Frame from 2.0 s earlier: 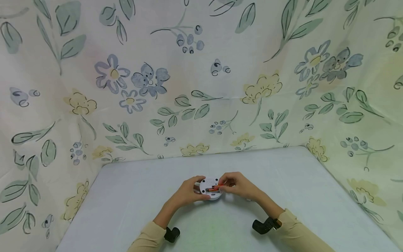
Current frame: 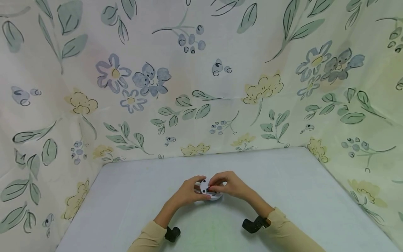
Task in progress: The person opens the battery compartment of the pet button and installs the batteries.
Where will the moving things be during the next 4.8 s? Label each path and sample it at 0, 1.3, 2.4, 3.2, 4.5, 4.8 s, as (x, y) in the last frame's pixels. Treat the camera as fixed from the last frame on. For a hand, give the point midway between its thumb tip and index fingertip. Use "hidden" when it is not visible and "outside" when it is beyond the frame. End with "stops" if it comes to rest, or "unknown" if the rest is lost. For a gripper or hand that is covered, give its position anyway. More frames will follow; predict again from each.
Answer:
right hand: (209, 190) (211, 192) (210, 200) (218, 185) (249, 191) (250, 195)

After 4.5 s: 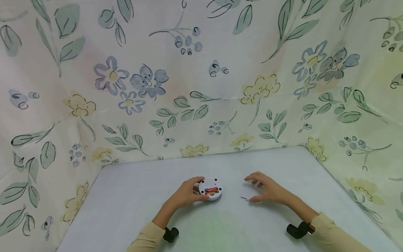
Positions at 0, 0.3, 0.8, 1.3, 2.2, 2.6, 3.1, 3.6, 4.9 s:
white battery cover: (247, 193) (247, 193) (247, 194) (246, 190) (233, 184) (228, 185) (218, 187) (212, 187) (211, 188)
right hand: (247, 191) (249, 195) (251, 198) (249, 192) (237, 186) (231, 187) (221, 190) (215, 192) (214, 192)

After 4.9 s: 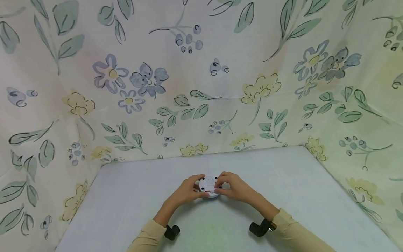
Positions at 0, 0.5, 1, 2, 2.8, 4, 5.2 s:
right hand: (214, 192) (215, 191) (213, 185) (209, 184) (209, 184) (213, 186) (213, 188)

